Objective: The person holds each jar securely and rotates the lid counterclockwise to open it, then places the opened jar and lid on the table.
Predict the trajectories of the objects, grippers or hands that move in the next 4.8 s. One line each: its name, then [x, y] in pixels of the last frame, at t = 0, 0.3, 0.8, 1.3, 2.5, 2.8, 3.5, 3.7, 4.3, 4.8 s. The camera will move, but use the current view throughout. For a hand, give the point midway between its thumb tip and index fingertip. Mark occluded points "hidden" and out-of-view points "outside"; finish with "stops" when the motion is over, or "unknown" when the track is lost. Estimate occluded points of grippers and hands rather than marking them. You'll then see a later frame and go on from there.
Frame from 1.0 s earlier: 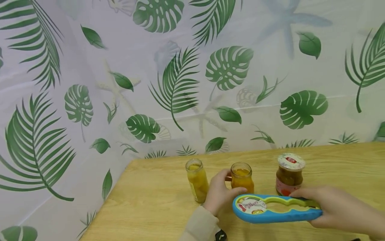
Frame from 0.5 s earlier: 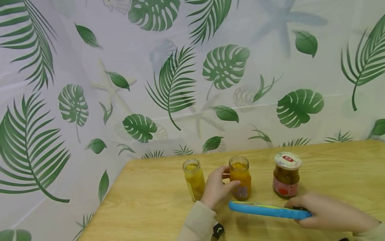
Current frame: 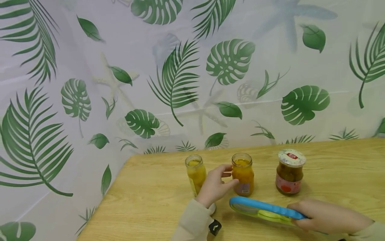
blue and green jar opener: [269, 211] [271, 215] [272, 215] [272, 216] [300, 181] [310, 167] [316, 159] [315, 160] [312, 162] [305, 168]
small white metal jar lid: [244, 209] [245, 209] [244, 208] [255, 209] stops
pink-labeled jar with patterned lid: [289, 173] [289, 173] [289, 173] [289, 173] [289, 173] [289, 173] [291, 176] [293, 179] [291, 202] [271, 214]
right hand: [290, 213] [286, 215] [286, 215] [286, 215] [318, 189] [329, 178] [338, 171] [338, 171] [336, 172] [329, 174]

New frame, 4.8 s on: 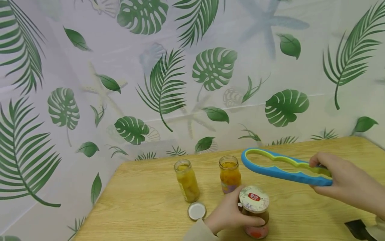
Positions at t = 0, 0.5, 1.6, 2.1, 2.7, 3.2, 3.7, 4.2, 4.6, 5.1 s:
blue and green jar opener: [286, 167] [284, 170] [268, 180] [258, 191] [255, 194] [255, 196] [256, 197] [259, 204] [261, 209] [263, 206]
pink-labeled jar with patterned lid: [255, 213] [242, 215] [236, 216] [230, 208] [230, 209] [230, 210] [231, 212] [235, 221] [237, 226] [238, 222]
left hand: [260, 198] [250, 202] [245, 205] [238, 190] [239, 191] [239, 192] [239, 193] [243, 203] [245, 209] [246, 207]
right hand: [308, 172] [304, 174] [287, 181] [277, 185] [273, 188] [273, 190] [275, 193] [279, 194] [280, 195] [282, 194]

